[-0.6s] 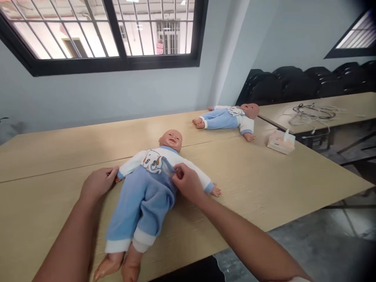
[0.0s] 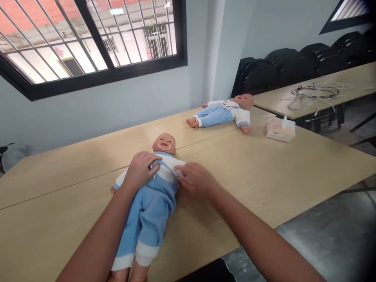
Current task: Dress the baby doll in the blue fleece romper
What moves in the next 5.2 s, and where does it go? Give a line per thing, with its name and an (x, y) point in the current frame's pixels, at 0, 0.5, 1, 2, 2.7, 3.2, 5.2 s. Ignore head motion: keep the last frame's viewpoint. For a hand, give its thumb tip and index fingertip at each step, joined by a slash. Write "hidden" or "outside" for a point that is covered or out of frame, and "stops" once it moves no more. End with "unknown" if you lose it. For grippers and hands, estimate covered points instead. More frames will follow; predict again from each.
left hand: (157, 163)/(161, 161) (151, 164)/(152, 162) (150, 161)/(149, 162) (161, 168)/(159, 168) (131, 154)/(125, 156) (129, 152)/(125, 154) (209, 208)/(209, 198)
right hand: (181, 181)/(177, 171) (201, 174)/(203, 161) (163, 172)/(151, 166) (173, 153)/(173, 156) (178, 151)/(171, 152) (179, 159)/(182, 165) (187, 169)/(184, 167)

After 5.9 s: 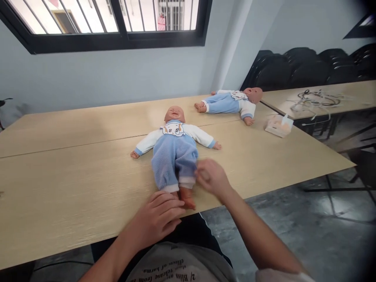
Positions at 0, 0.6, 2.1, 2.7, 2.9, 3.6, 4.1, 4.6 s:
left hand: (177, 216)/(186, 211) (188, 205)/(193, 201) (174, 215)/(174, 203) (164, 181)/(152, 166) (174, 163)/(173, 150) (145, 148)/(155, 143) (159, 149)/(156, 140) (172, 167)/(178, 158)
right hand: (196, 169)/(195, 168) (194, 194)/(192, 199) (187, 191)/(180, 180) (191, 164)/(188, 161) (180, 153)/(177, 149) (197, 134)/(194, 136) (192, 141)/(194, 133) (184, 157)/(176, 155)

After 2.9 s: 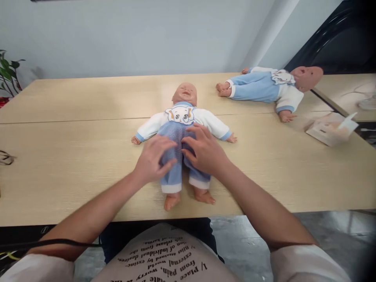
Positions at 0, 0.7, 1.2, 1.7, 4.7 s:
baby doll in blue fleece romper: (182, 136) (183, 135) (182, 137) (181, 136) (50, 91)
left hand: (176, 161)/(177, 145) (143, 138)/(157, 132) (161, 139)/(160, 127) (171, 166)/(181, 156) (85, 85)/(87, 88)
right hand: (185, 149)/(183, 143) (211, 128)/(207, 129) (203, 134)/(208, 124) (189, 157)/(180, 151) unknown

